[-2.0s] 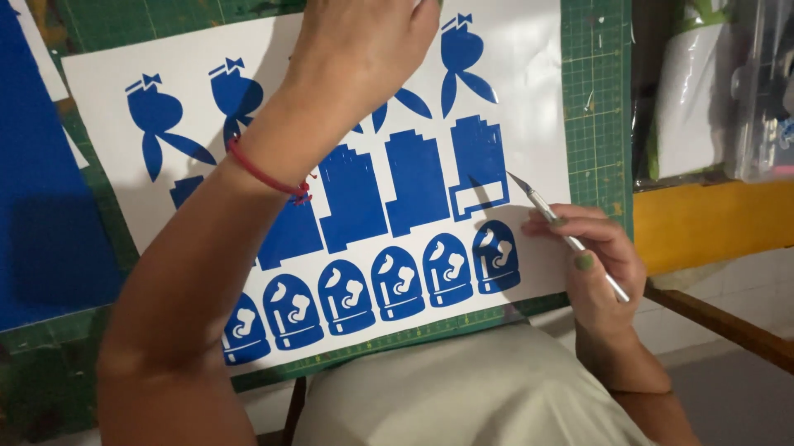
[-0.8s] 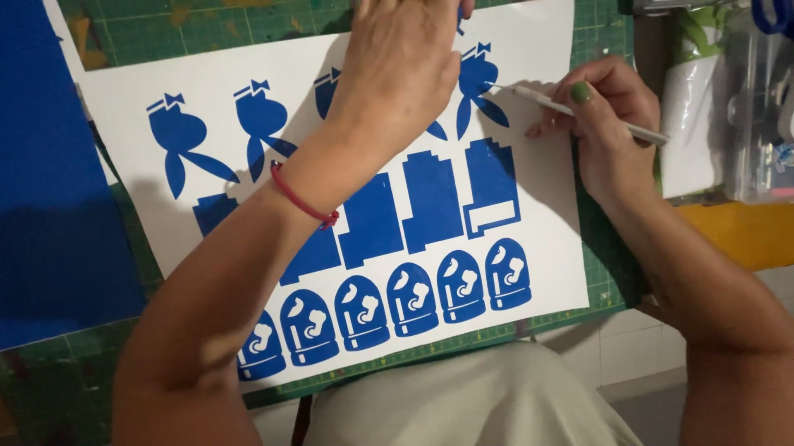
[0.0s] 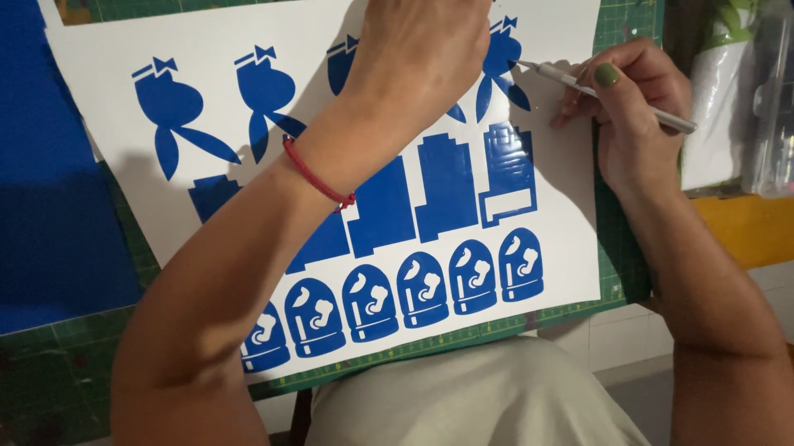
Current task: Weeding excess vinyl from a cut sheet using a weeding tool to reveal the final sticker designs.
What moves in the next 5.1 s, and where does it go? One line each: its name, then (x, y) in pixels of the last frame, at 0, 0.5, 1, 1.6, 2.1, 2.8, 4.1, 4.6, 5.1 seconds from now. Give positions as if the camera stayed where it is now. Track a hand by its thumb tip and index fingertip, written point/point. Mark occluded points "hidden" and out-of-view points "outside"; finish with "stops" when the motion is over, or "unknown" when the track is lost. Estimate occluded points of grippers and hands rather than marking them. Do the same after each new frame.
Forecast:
crumpled blue vinyl scraps: hidden hidden hidden hidden hidden hidden (511, 39) (510, 31) (508, 16)
left hand: (472, 17)/(483, 1) (475, 23)/(487, 11) (478, 23)/(491, 6) (476, 26)/(487, 10) (479, 30)/(488, 6) (482, 22)/outside (480, 47)/(516, 30) (489, 43)/(521, 21) (479, 54)/(519, 21)
right hand: (602, 71)/(590, 75) (599, 75)/(587, 78) (612, 69)/(600, 74) (613, 67)/(601, 72) (608, 68)/(595, 71) (596, 72)/(580, 74) (595, 74)/(578, 77) (588, 82)/(573, 79) (612, 77)/(592, 79)

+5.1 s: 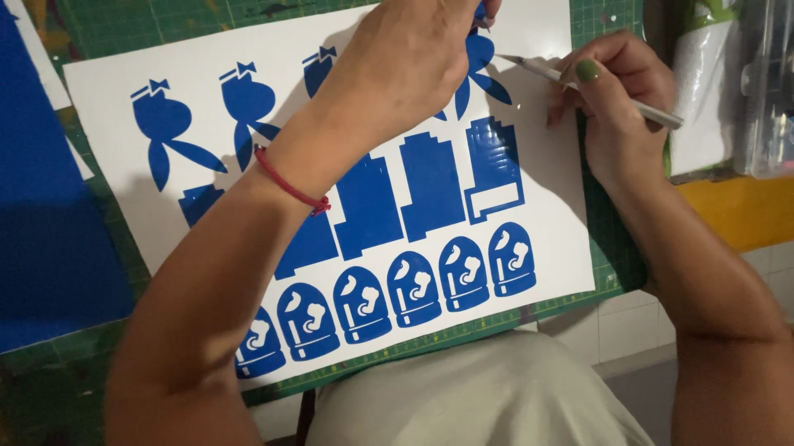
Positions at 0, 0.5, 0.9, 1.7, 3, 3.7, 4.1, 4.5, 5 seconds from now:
silver craft knife: (588, 89) (603, 167) (608, 161) (604, 163) (600, 164) (603, 164) (599, 164) (614, 162) (622, 167)
crumpled blue vinyl scraps: (480, 14) (497, 34) (504, 44) (520, 64) (536, 109) (507, 113) (489, 115) (494, 85) (501, 56)
left hand: (456, 52)/(490, 18) (470, 78)/(504, 16) (478, 92)/(514, 14) (493, 118)/(523, 54) (500, 135)/(547, 97) (483, 137)/(508, 125) (480, 108)/(498, 89) (506, 86)/(509, 76) (494, 72)/(510, 65)
right hand: (588, 68)/(570, 70) (625, 149)/(594, 159) (618, 137)/(599, 150) (613, 142)/(594, 151) (607, 144)/(589, 154) (614, 140)/(594, 154) (608, 141)/(591, 154) (624, 132)/(610, 153) (629, 134)/(615, 162)

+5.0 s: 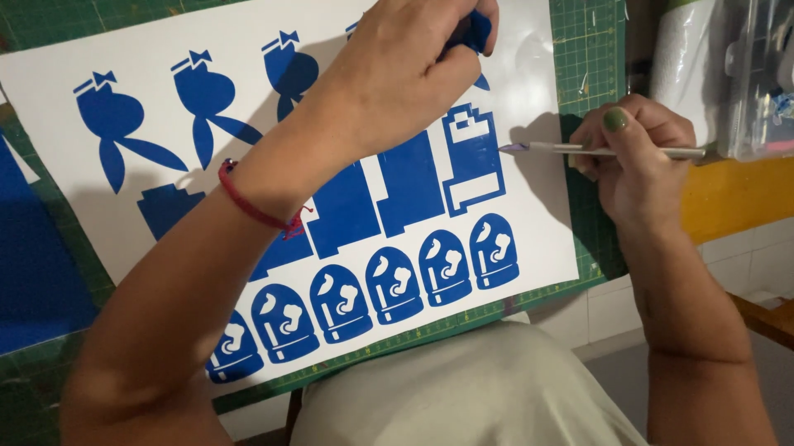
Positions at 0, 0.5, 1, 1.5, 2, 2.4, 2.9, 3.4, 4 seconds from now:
silver craft knife: (603, 151) (598, 151) (592, 152) (588, 152) (594, 153) (589, 153) (590, 154) (597, 155) (564, 173)
crumpled blue vinyl scraps: (473, 35) (481, 67) (502, 100) (506, 112) (495, 120) (483, 108) (487, 104) (493, 106) (496, 108)
left hand: (466, 52)/(483, 45) (465, 110)/(494, 51) (473, 130)/(512, 84) (487, 144)/(518, 88) (480, 139)/(515, 102) (482, 138)/(506, 96) (483, 128)/(511, 85) (493, 128)/(516, 82) (494, 129)/(515, 85)
right hand: (610, 116)/(597, 146) (604, 120)/(589, 147) (594, 125)/(577, 146) (592, 129)/(579, 148) (600, 119)/(585, 147) (591, 123)/(577, 149) (591, 124)/(577, 148) (605, 121)/(589, 150) (564, 159)/(552, 171)

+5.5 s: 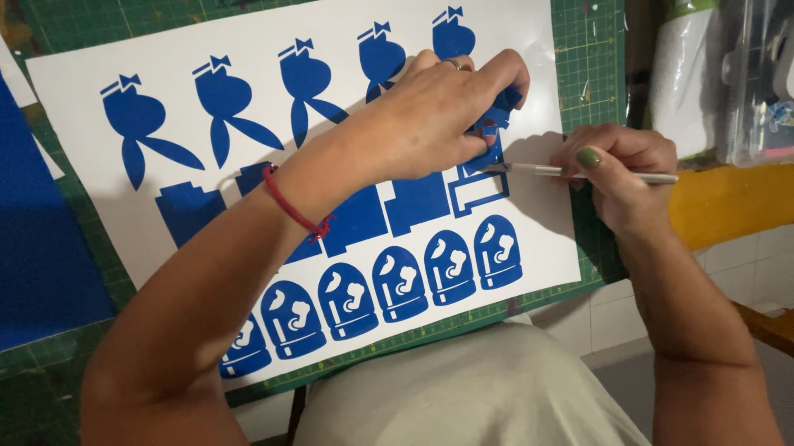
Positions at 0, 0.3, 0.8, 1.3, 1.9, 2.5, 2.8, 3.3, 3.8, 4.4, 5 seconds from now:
silver craft knife: (576, 173) (598, 170) (598, 161) (592, 164) (591, 163) (573, 174) (577, 177) (567, 178) (575, 178) (578, 178) (570, 181)
crumpled blue vinyl scraps: (498, 114) (505, 122) (507, 121) (504, 123) (488, 119) (491, 112) (487, 115) (490, 107) (525, 123) (524, 122) (507, 117)
left hand: (484, 138)/(519, 97) (484, 140)/(523, 101) (486, 143)/(521, 104) (485, 144)/(528, 104) (472, 141)/(513, 101) (494, 147)/(512, 99) (477, 136)/(513, 100) (475, 129)/(512, 86) (486, 170)/(528, 110) (479, 167)/(532, 109) (471, 141)/(519, 102)
right hand: (581, 151)/(566, 168) (609, 139)/(590, 163) (608, 131)/(588, 156) (601, 136)/(580, 157) (600, 136)/(580, 155) (570, 178)/(557, 173) (580, 166)/(562, 174) (568, 179)/(555, 178) stops

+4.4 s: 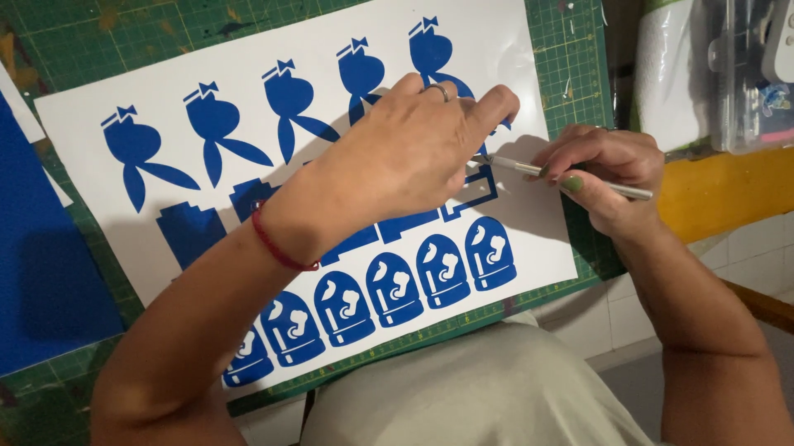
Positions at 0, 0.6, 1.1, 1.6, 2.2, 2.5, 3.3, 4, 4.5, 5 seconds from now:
silver craft knife: (563, 176) (555, 179) (555, 182) (552, 186) (555, 188) (552, 187) (568, 176) (614, 130) (593, 47) (573, 44)
crumpled blue vinyl scraps: (504, 124) (487, 120) (492, 123) (498, 127) (516, 131) (513, 121) (502, 87) (453, 59) (480, 56) (501, 51)
left hand: (463, 170)/(510, 111) (454, 146)/(497, 105) (452, 146)/(501, 106) (440, 151)/(506, 106) (476, 157)/(533, 124) (475, 140)/(527, 113) (460, 110)/(536, 69) (455, 66)/(462, 49) (468, 56)/(471, 43) (497, 64)/(513, 37)
right hand: (562, 172)/(547, 172) (556, 173)/(544, 177) (560, 167)/(539, 178) (549, 172)/(537, 182) (548, 172)/(539, 182) (549, 169)/(539, 182) (568, 155)/(555, 175) (599, 143)/(604, 129) (536, 84)/(525, 56) (504, 94)/(521, 60)

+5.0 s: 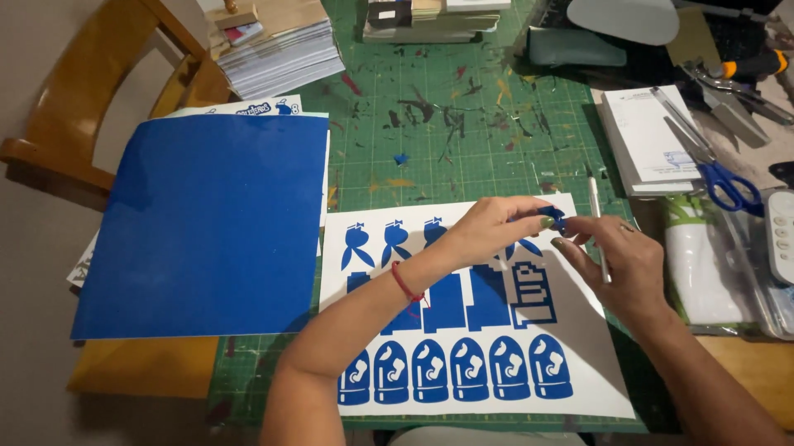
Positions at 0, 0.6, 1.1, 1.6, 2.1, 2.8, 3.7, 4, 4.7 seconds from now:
silver craft knife: (598, 223) (611, 222) (609, 236) (622, 217) (613, 217) (599, 225) (568, 253) (569, 259) (589, 247)
crumpled blue vinyl scraps: (553, 219) (572, 233) (573, 250) (567, 241) (529, 203) hidden hidden hidden hidden
left hand: (546, 219)/(559, 214) (559, 240)/(583, 222) (554, 212)/(571, 194) (573, 248)/(591, 238) (540, 207)/(567, 183) (541, 191)/(557, 205) (506, 192)/(510, 178) (511, 212)/(484, 235) (465, 345)/(483, 309)
right hand: (558, 245)/(568, 228) (576, 234)/(582, 218) (574, 250)/(579, 242) (569, 244)/(593, 220) (571, 243)/(587, 216) (578, 240)/(574, 225) (564, 228)/(560, 258) (562, 232)/(561, 259) (615, 235)/(593, 252)

